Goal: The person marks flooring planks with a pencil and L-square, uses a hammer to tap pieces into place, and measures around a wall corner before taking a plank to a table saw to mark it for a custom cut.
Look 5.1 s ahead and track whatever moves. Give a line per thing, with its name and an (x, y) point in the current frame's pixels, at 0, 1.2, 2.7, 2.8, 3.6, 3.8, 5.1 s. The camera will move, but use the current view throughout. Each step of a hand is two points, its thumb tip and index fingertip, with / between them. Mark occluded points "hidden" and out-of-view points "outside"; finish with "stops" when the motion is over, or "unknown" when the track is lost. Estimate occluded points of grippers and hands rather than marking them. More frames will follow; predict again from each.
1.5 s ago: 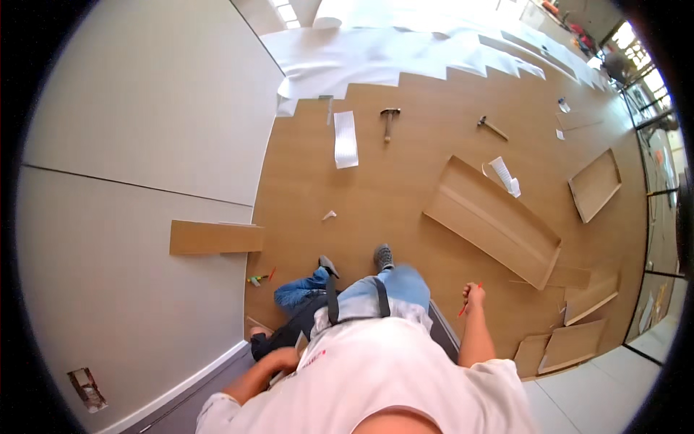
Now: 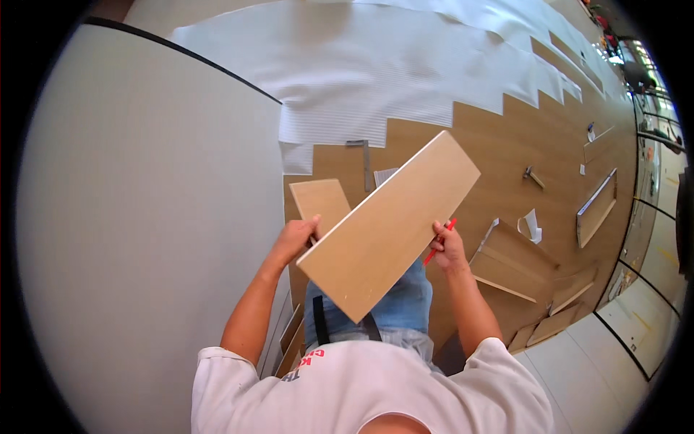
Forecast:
red pencil: (439, 243) (376, 130) (302, 130) (301, 131) (301, 139) (300, 143) (345, 177)
long wood flooring plank: (388, 222) (359, 108) stops
short wood flooring piece: (322, 206) (323, 160) (298, 157) stops
left hand: (319, 222)/(317, 239) (329, 178)/(330, 174) (297, 170)/(296, 175) (297, 171)/(297, 175) (299, 173)/(300, 179) (300, 173)/(300, 181) (294, 148)/(292, 140)
right hand: (436, 222)/(441, 223) (373, 117)/(371, 119) (303, 137)/(300, 136) (302, 138)/(300, 137) (306, 142)/(305, 141) (304, 143)/(304, 142) (397, 157)/(402, 160)

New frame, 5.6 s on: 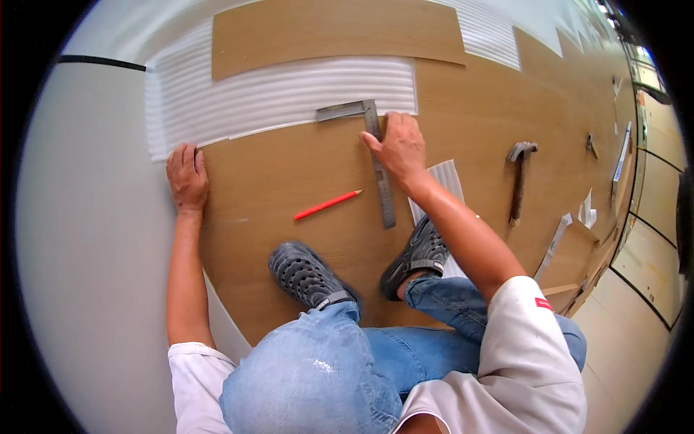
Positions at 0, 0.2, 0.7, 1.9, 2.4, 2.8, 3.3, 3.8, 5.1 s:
short wood flooring piece: (214, 182) (220, 178) (215, 187) (214, 189) (212, 187) (212, 189) (223, 179) (219, 182) (206, 194)
metal L-square: (375, 146) (384, 151) (438, 106) (467, 150) stops
claw hammer: (519, 174) (519, 174) (519, 174) (519, 174) (519, 174) (519, 174) (519, 174) (519, 177) (211, 103)
left hand: (198, 153)/(192, 144) (197, 148)/(193, 141) (203, 141)/(200, 139) (201, 129)/(198, 133) (205, 128)/(199, 138) (206, 127)/(200, 141) (207, 128)/(207, 128) (199, 136)/(197, 145) (194, 135)/(194, 148)
right hand: (366, 134)/(387, 122) (367, 114)/(383, 107) (438, 81)/(443, 75) (258, 126)/(254, 122) (255, 127)/(249, 122) (254, 134)/(234, 128) (265, 127)/(245, 117) (520, 162)/(523, 161) (235, 105)/(247, 89)

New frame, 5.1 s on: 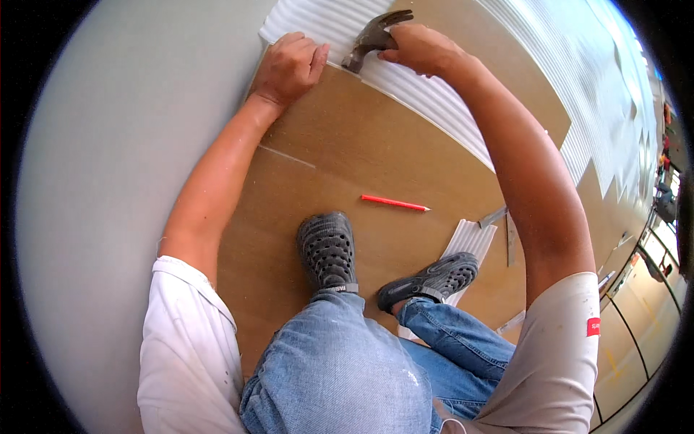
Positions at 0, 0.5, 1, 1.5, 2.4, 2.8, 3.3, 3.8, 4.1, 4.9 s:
long wood flooring plank: (501, 56) (501, 56) (501, 56) (501, 56) (501, 56) (501, 56) (501, 56) (501, 56) (501, 56) (486, 55)
claw hammer: (393, 38) (378, 42) (370, 43) (512, 138) (468, 282) (468, 280) (473, 285) stops
left hand: (327, 45)/(311, 56) (333, 45)/(313, 55) (324, 46)/(311, 56) (326, 50)/(310, 61) (317, 63)/(321, 58) (288, 58)/(298, 45) (284, 60)/(298, 42) (264, 77)/(277, 52) (284, 94)/(292, 69) (272, 70)/(285, 42)
right hand: (384, 53)/(403, 50) (389, 50)/(403, 42) (382, 48)/(395, 40) (503, 147)/(515, 142) (462, 274)/(463, 282) (463, 275)/(468, 281) (467, 237)/(473, 239) (504, 130)/(504, 130) (530, 88)/(546, 76) (520, 69)/(535, 67)

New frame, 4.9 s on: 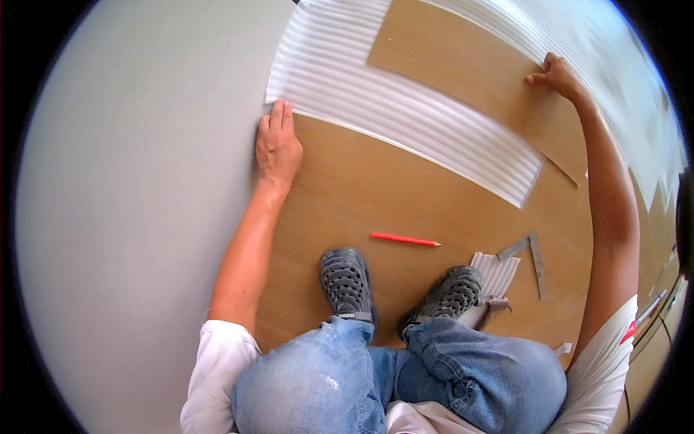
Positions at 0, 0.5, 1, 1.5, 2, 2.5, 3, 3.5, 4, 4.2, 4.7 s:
long wood flooring plank: (484, 73) (497, 96) stops
left hand: (283, 128)/(289, 102) (281, 130)/(288, 102) (281, 117)/(288, 98) (278, 119)/(287, 98) (282, 115)/(283, 103) (272, 116)/(278, 93) (271, 127)/(271, 100) (324, 102)/(331, 86) (288, 86)/(306, 68) (289, 91)/(303, 71) (293, 88)/(298, 78)
right hand: (529, 78)/(547, 72) (416, 167)/(415, 151) (415, 154)/(418, 145) (414, 156)/(419, 148) (411, 158)/(415, 145) (410, 160)/(415, 146) (407, 160)/(415, 149) stops

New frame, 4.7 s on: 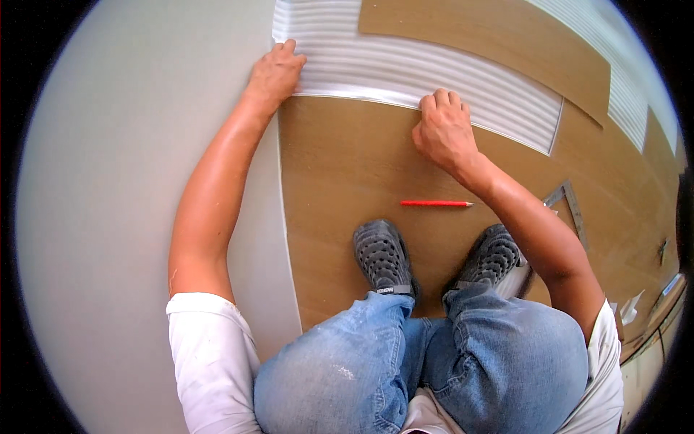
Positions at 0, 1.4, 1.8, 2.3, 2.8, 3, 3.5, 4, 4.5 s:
left hand: (293, 74)/(295, 64) (281, 68)/(283, 69) (277, 73)/(281, 72) (277, 77)/(283, 75) (286, 70)/(286, 71) (287, 69)/(287, 70) (283, 78)/(286, 73) (282, 75)/(281, 75) (283, 69)/(283, 68)
right hand: (423, 125)/(429, 112) (426, 122)/(430, 114) (422, 124)/(427, 113) (412, 113)/(412, 106) (317, 100)/(311, 95) (318, 99)/(305, 92) (317, 99)/(306, 92) (314, 98)/(306, 92) (328, 100)/(311, 90)

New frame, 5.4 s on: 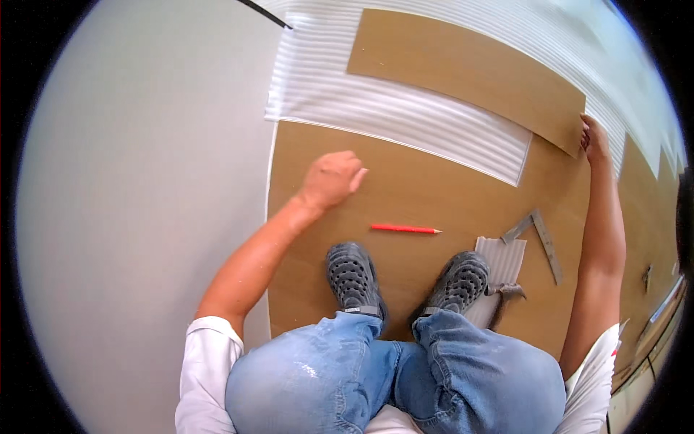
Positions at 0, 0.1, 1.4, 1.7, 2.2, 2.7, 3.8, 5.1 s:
long wood flooring plank: (473, 67) (473, 69) (415, 105) (417, 103) (417, 103) (404, 102) (394, 104) (410, 107)
left hand: (362, 168)/(353, 169) (380, 162)/(372, 165) (332, 121)/(337, 112) (328, 119)/(333, 109) (329, 114)/(332, 104) (341, 118)/(346, 114) (362, 121)/(361, 133) (362, 122)/(360, 138)
right hand: (580, 113)/(577, 118) (586, 113)/(580, 116) (489, 188)/(509, 169) (484, 186)/(505, 166) stops

